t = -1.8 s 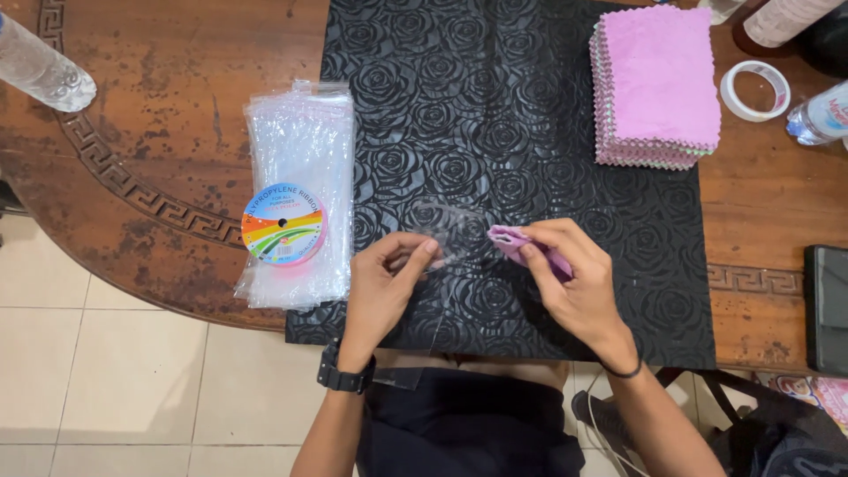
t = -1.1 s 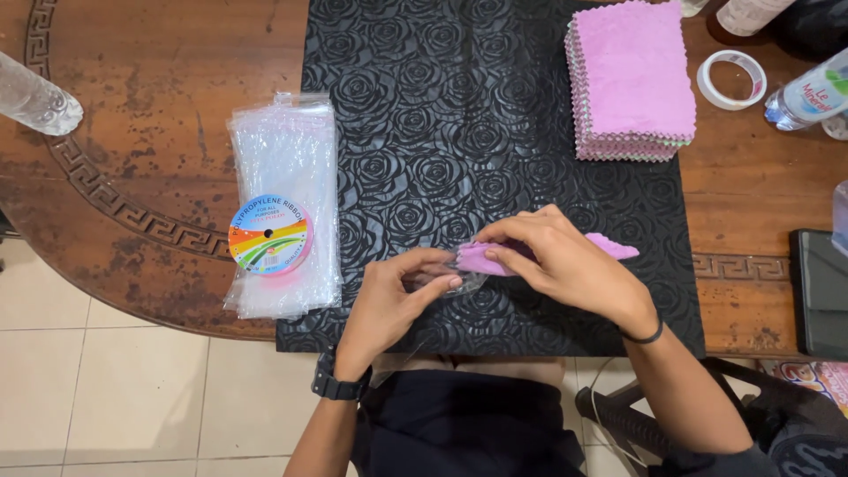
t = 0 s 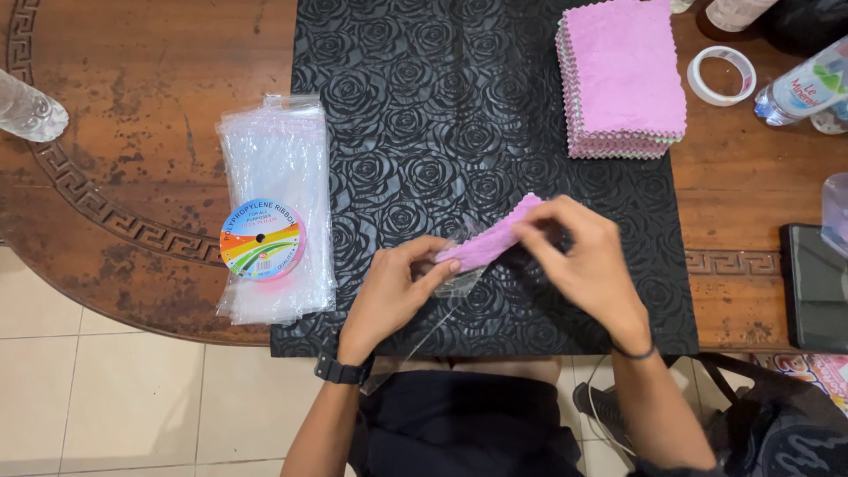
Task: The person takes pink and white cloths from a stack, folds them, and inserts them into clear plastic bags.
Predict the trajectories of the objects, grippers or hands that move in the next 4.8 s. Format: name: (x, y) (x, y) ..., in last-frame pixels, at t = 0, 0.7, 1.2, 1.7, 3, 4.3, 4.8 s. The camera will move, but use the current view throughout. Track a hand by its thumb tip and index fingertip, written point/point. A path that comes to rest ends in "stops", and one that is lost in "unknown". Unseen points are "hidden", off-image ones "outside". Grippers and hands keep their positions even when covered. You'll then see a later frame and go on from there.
pink and white cloth: (493, 238) (546, 194) (539, 197) (523, 202) (516, 211) (519, 224) (519, 238)
clear plastic bag: (424, 305) (440, 315) (436, 322) (434, 324) (432, 319) (440, 314) (445, 312)
left hand: (457, 268)/(455, 248) (485, 279)/(478, 243) (486, 297)/(481, 251) (481, 299)/(475, 248) (458, 272)/(464, 248) (470, 265)/(476, 241) (477, 267)/(482, 239)
right hand: (515, 229)/(518, 224) (552, 214)/(598, 177) (543, 209)/(591, 145) (535, 218)/(578, 154) (519, 220)/(592, 141) (535, 215)/(597, 151) (530, 227)/(586, 165)

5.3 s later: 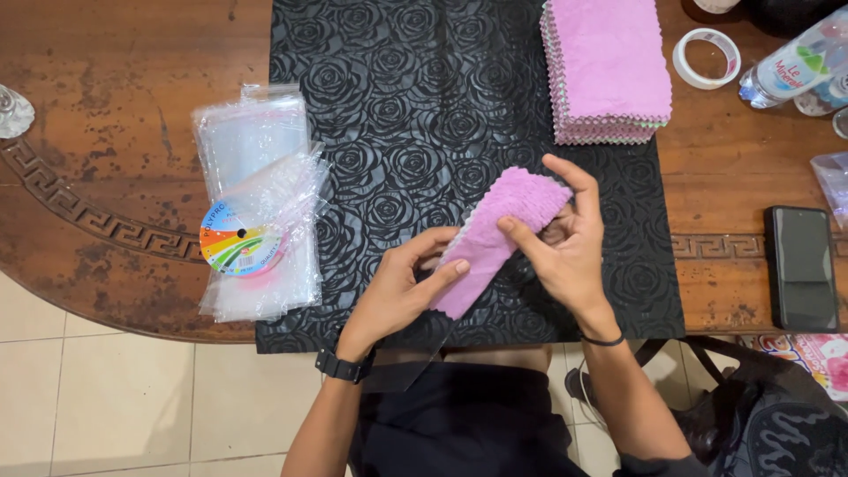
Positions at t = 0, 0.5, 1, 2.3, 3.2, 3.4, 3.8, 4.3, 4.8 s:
pink and white cloth: (497, 238) (477, 256) (460, 270) (431, 298) (506, 252) (551, 207) (540, 218) (570, 235) (623, 270)
clear plastic bag: (433, 307) (433, 306) (435, 302) (429, 300) (509, 241) (566, 200) (561, 195) (579, 212) (623, 237)
left hand: (466, 265)/(469, 234) (467, 262)/(472, 231) (465, 261)/(473, 227) (460, 265)/(465, 228) (428, 251)/(432, 194) (405, 237)/(417, 195) (455, 246)/(448, 199) (576, 210)/(568, 198) (628, 212)/(617, 199)
right hand: (510, 223)/(557, 163) (493, 239)/(526, 176) (478, 252)/(495, 204) (476, 255)/(472, 239) (562, 181)/(556, 178) (610, 166)/(612, 165) (632, 149)/(633, 151) (647, 248)/(641, 183) (638, 317)/(656, 286)

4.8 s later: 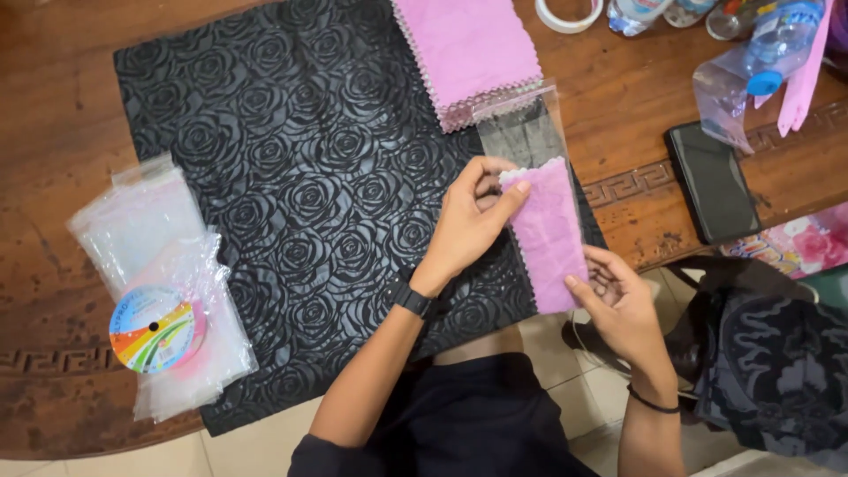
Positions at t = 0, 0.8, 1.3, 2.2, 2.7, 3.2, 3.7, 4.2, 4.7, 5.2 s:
pink and white cloth: (547, 236) (553, 224) (593, 221) (569, 232) stops
clear plastic bag: (538, 203) (542, 204) (582, 202) (560, 211) stops
pink and white cloth: (470, 40) (470, 40) (470, 40) (470, 40) (470, 40) (460, 23) (454, 15) (445, 60) (414, 236) (402, 264)
left hand: (520, 186)/(512, 173) (508, 160)/(503, 154) (557, 168)/(521, 123) (457, 208)/(445, 176) (429, 206)/(416, 183) (421, 205)/(407, 184) (421, 204)/(408, 184) (389, 186)/(386, 165) (323, 253)/(335, 247) (317, 287)/(314, 278)
right hand: (568, 280)/(577, 244) (583, 267)/(598, 238) (615, 255)/(631, 231) (611, 256)/(626, 235) (531, 111)/(530, 94) (442, 100)/(441, 84) (481, 38)/(475, 42) outside (461, 161)/(455, 161) (441, 218)/(440, 195)

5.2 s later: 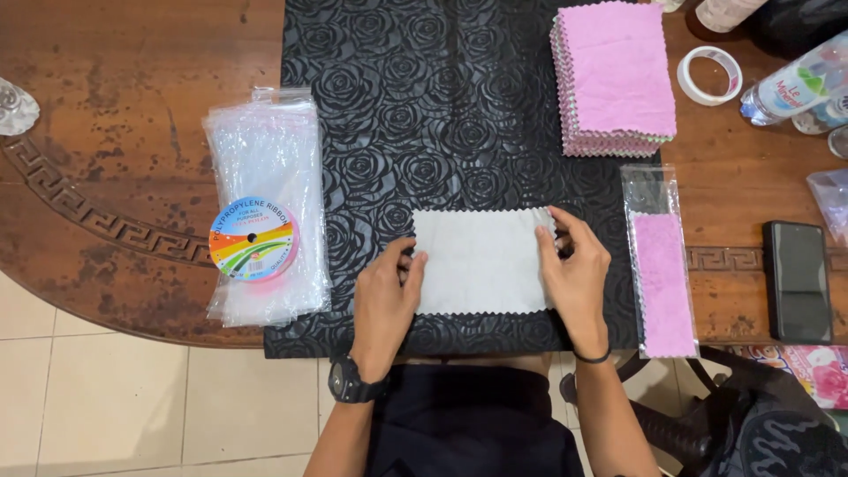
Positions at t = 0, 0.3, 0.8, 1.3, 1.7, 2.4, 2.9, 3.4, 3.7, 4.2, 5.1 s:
pink and white cloth: (482, 261) (481, 262) (482, 259) (480, 260) (480, 259) (479, 260) (479, 247) (480, 239) (480, 235) stops
left hand: (419, 253)/(412, 245) (421, 259)/(409, 250) (513, 282)/(473, 219) (474, 276)/(420, 217) (445, 300)/(440, 292) (432, 306)/(427, 302) (449, 286)/(430, 251) (419, 242)/(414, 241) (408, 229)/(408, 233) (411, 226)/(403, 231) (492, 285)/(455, 216)
right hand: (544, 229)/(551, 209) (543, 233)/(557, 208) (471, 266)/(468, 225) (492, 268)/(521, 219) (544, 313)/(537, 290) (548, 309)/(542, 305) (551, 250)/(545, 247) (551, 232)/(552, 212) (547, 219)/(549, 210) (546, 214)/(548, 204) (481, 271)/(505, 213)

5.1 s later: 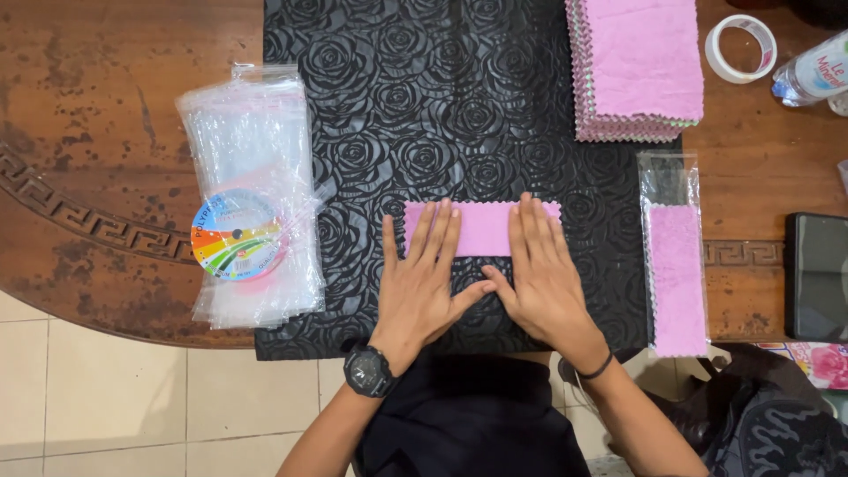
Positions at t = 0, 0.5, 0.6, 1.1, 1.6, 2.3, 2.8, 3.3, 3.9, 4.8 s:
pink and white cloth: (481, 229) (484, 230) (484, 232) (483, 233) (483, 231) (477, 263) stops
clear plastic bag: hidden hidden hidden hidden hidden hidden (214, 223) (214, 223) (245, 208) (425, 255)
left hand: (496, 286)/(458, 211) (511, 321)/(465, 238) (517, 333)/(477, 249) (426, 280)/(425, 248) (421, 262)/(425, 252) (320, 310)/(313, 297) (179, 314)/(157, 296) (212, 285)/(188, 259) (245, 278)/(191, 251) (304, 265)/(295, 251)
right hand: (484, 269)/(511, 207) (482, 280)/(505, 224) (473, 294)/(483, 236) (536, 280)/(548, 243) (545, 258)/(545, 251) (424, 289)/(408, 283) (309, 254)/(285, 258) (267, 197)/(246, 148) (280, 200)/(279, 162) (462, 221)/(477, 190)

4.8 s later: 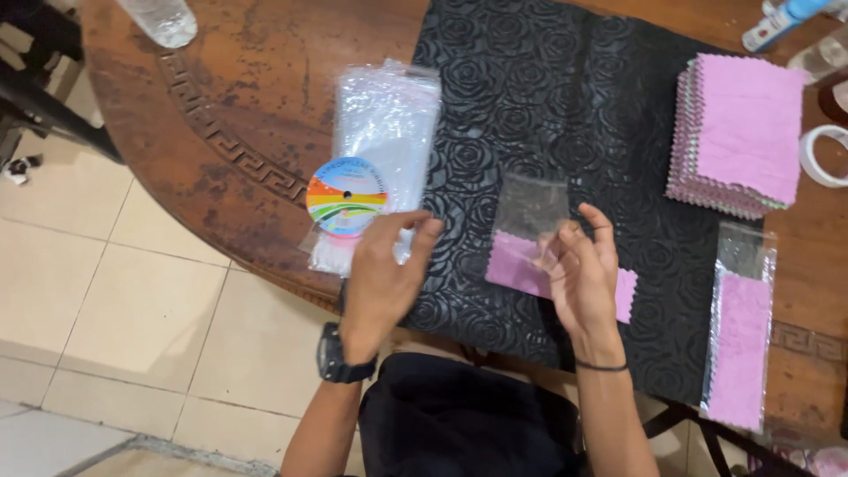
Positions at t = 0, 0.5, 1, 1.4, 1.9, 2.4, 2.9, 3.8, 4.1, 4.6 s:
pink and white cloth: (559, 277) (559, 277) (559, 277) (564, 275) (566, 276) (571, 286) (614, 254) (603, 279) (610, 281) (602, 278)
clear plastic bag: (530, 252) (565, 273) (548, 280) (506, 277) (488, 274) (490, 273) (511, 288) (498, 333) (508, 319) (505, 320)
left hand: (442, 225)/(429, 215) (562, 236)/(567, 225) (549, 231)/(551, 220) (506, 225)/(507, 216) (486, 226)/(488, 220) (487, 224)/(489, 216) (527, 235)/(523, 225) (555, 287)/(558, 251) (553, 291)/(553, 254) (551, 300)/(555, 268)
right hand: (566, 233)/(584, 210) (596, 319)/(601, 241) (537, 316)/(558, 262) (533, 263)/(534, 237) (534, 268)/(523, 249) (519, 285)/(513, 273) (621, 242)/(619, 229) (592, 271)/(577, 258) (588, 276)/(583, 265) (571, 284)/(575, 264)

